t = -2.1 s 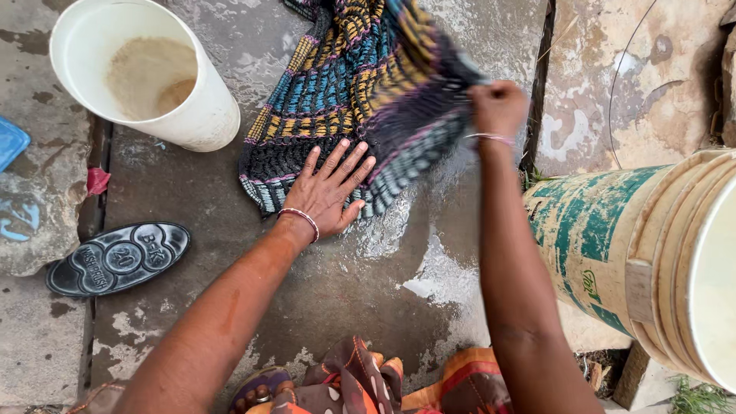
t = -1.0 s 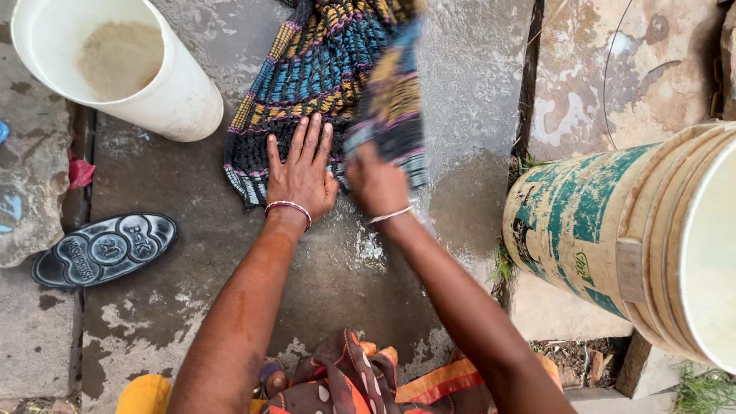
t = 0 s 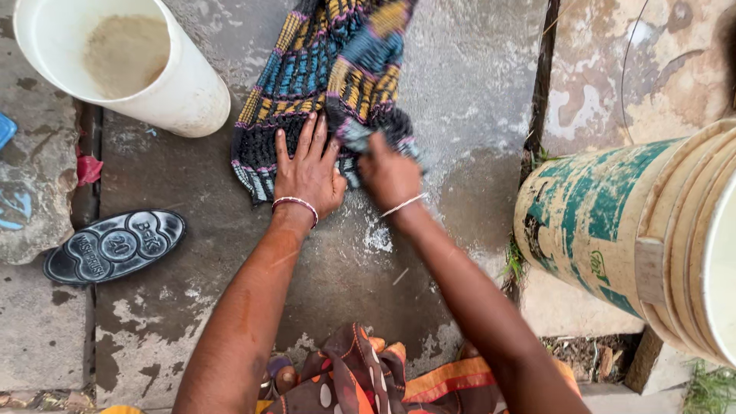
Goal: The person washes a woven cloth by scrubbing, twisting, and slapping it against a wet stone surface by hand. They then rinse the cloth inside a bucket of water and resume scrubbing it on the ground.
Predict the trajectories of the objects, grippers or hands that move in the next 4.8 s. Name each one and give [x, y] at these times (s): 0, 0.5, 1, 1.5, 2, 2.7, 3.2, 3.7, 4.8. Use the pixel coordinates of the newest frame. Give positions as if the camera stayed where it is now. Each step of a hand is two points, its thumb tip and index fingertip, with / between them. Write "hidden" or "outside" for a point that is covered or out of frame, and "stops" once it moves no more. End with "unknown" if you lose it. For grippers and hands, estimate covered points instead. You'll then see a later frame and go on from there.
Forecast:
striped multicolored woven cloth: [328, 92] [364, 93] [346, 94] [336, 80] [323, 72] [456, 82] [506, 206] [514, 162] [351, 139]
left hand: [335, 173]/[337, 120] [411, 172]/[428, 148] [350, 164]/[331, 163] [348, 162]/[335, 164] [333, 171]/[320, 153] outside [658, 80]/[679, 7] outside/[431, 61] outside/[439, 94]
right hand: [384, 148]/[393, 135] [512, 110]/[516, 109] [425, 116]/[441, 110] [389, 128]/[399, 126] [460, 87]/[458, 82] outside [733, 79]/[733, 28] outside outside/[556, 56]

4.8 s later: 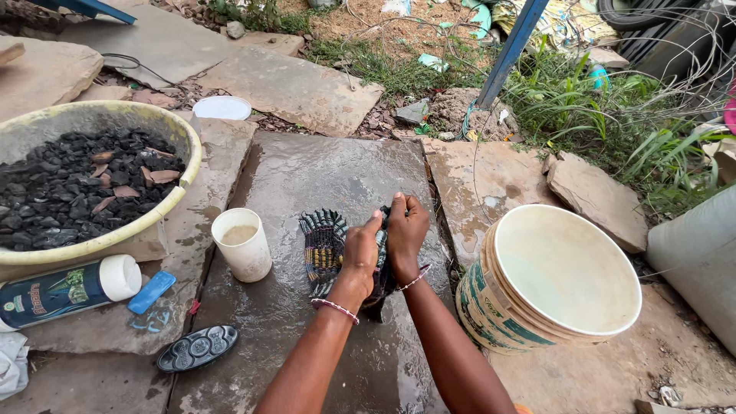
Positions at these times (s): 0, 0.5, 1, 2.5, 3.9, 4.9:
striped multicolored woven cloth: [339, 253] [369, 264] [336, 259] [362, 264] [370, 276] [372, 266]
left hand: [368, 210]/[366, 237] [381, 235]/[376, 222] [361, 209]/[371, 235] [333, 174]/[361, 202] [357, 190]/[368, 194] [387, 258]/[394, 261]
right hand: [393, 191]/[391, 218] [396, 211]/[405, 219] [372, 196]/[376, 216] [363, 217]/[372, 211] [375, 209]/[374, 225] [393, 237]/[370, 184]

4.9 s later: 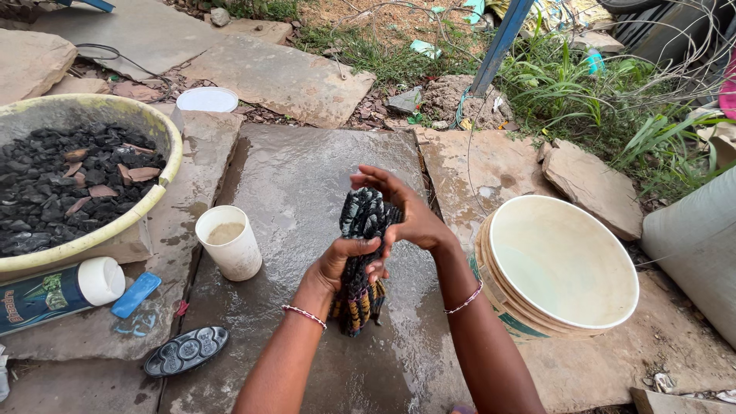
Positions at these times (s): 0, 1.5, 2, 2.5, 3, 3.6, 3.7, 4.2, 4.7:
striped multicolored woven cloth: [362, 262] [331, 265] [373, 223] [370, 227] [346, 219] [381, 252] [388, 239] [370, 218] [348, 243]
left hand: [378, 253]/[386, 256] [354, 235]/[360, 236] [375, 229]/[362, 191] [361, 215]/[357, 188] [360, 197]/[365, 202] [378, 217]/[407, 267] [368, 242]/[393, 255] [346, 217]/[334, 197] [370, 202]/[347, 188]
right hand: [383, 232]/[359, 176] [346, 209]/[332, 197] [443, 191]/[440, 180] [384, 274]/[394, 278] [397, 188]/[377, 202] [418, 178]/[409, 170] [438, 166]/[427, 162] [404, 254]/[408, 253] [344, 280]/[336, 273]

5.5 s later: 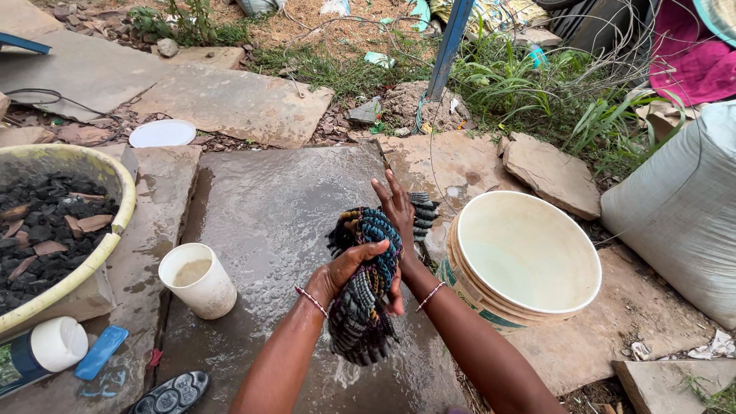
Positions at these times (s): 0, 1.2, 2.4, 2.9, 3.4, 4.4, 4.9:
striped multicolored woven cloth: [368, 270] [339, 258] [336, 181] [213, 226] [209, 225] [277, 230] [295, 242]
left hand: [379, 241]/[395, 279] [304, 219]/[291, 213] [326, 223]/[315, 213] [228, 220]/[231, 213] [223, 233]/[222, 220] [299, 243]/[294, 232] [313, 253]/[306, 244]
right hand: [368, 214]/[374, 181] [350, 297]/[328, 279] [357, 227]/[360, 222] [307, 365]/[297, 350] [297, 383]/[287, 348] [349, 330]/[350, 309] [377, 300]/[388, 273]

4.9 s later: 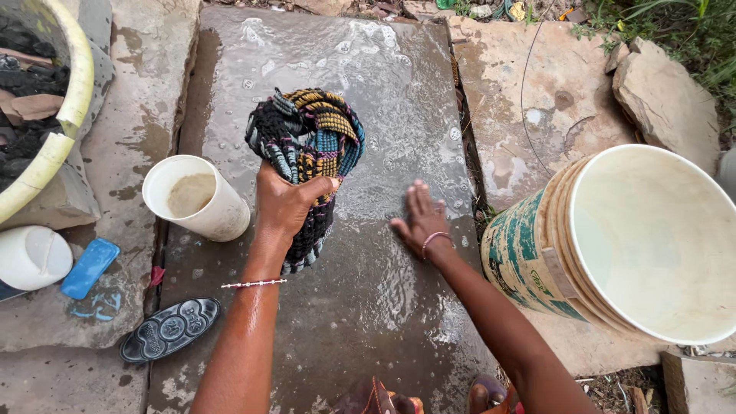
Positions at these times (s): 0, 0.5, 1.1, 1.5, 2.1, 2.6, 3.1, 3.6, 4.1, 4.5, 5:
striped multicolored woven cloth: [306, 159] [313, 212] [318, 231] [317, 38] [334, 157] [353, 178] [369, 172] [371, 170] [464, 53] [428, 139] [358, 175]
left hand: [332, 179]/[322, 162] [331, 220]/[294, 207] [311, 193]/[304, 201] [305, 14]/[295, 4] [335, 238]/[296, 217] [381, 288]/[374, 247] [333, 279]/[309, 233] [334, 323]/[296, 243] [332, 324]/[296, 242] stops
right hand: [393, 223]/[411, 192] [395, 228]/[444, 218] [393, 244]/[420, 220] [384, 245]/[409, 221] [385, 249]/[410, 224] [412, 193]/[418, 211] [370, 145]/[386, 117] [399, 194]/[409, 175] [409, 134]/[410, 106] [456, 120]/[440, 95] [385, 226]/[369, 204]

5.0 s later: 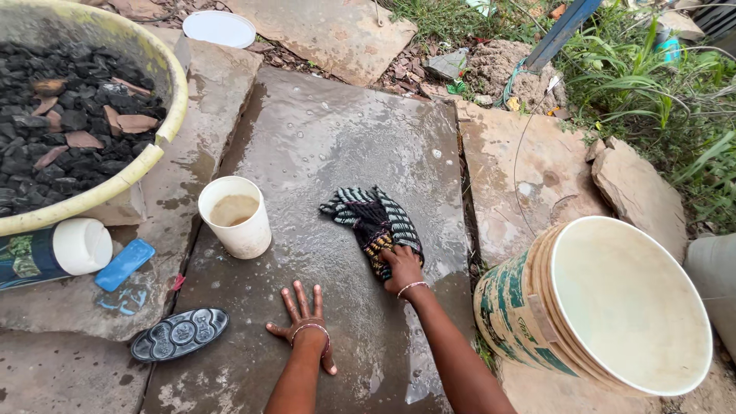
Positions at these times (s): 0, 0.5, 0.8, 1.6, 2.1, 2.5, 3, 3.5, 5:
striped multicolored woven cloth: [377, 227] [376, 235] [489, 157] [518, 182] [375, 222] [378, 225] [466, 96] [518, 131] [385, 219]
right hand: [396, 278]/[383, 255] [397, 255]/[416, 256] [498, 135]/[536, 96] [524, 137]/[515, 115] [391, 279]/[380, 253] [410, 242]/[433, 235] [431, 185]/[423, 167] [534, 101]/[516, 78] [405, 243]/[418, 251]

